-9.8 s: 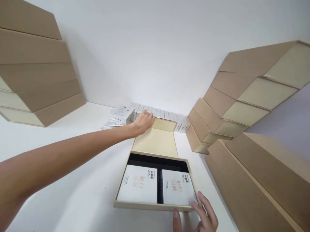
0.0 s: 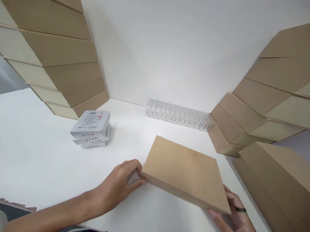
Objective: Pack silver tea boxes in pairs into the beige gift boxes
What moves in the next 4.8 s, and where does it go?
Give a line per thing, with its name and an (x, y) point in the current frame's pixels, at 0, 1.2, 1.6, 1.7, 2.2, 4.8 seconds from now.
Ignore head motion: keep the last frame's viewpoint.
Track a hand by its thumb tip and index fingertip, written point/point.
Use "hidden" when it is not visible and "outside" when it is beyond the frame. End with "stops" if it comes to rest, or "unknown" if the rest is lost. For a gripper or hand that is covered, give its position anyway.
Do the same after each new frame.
beige gift box: (185, 173) (186, 169) (191, 167) (191, 167) (197, 164) (190, 161)
silver tea box: (91, 123) (91, 123) (91, 123) (91, 123) (91, 123) (186, 151)
left hand: (142, 181)/(139, 179) (150, 177)/(147, 177) outside (175, 211)/(179, 196) (174, 144)/(168, 138) (186, 141)/(169, 143)

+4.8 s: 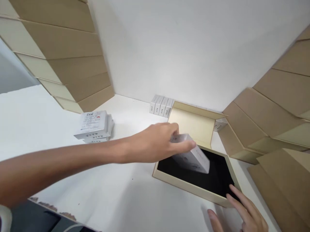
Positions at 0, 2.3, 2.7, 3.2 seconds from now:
beige gift box: (196, 164) (200, 170) (200, 167) (198, 168)
silver tea box: (92, 125) (203, 164) (188, 167) (189, 161)
left hand: (192, 143)/(172, 143) (162, 159)/(200, 151) (188, 194)/(194, 165) (183, 194)/(197, 162)

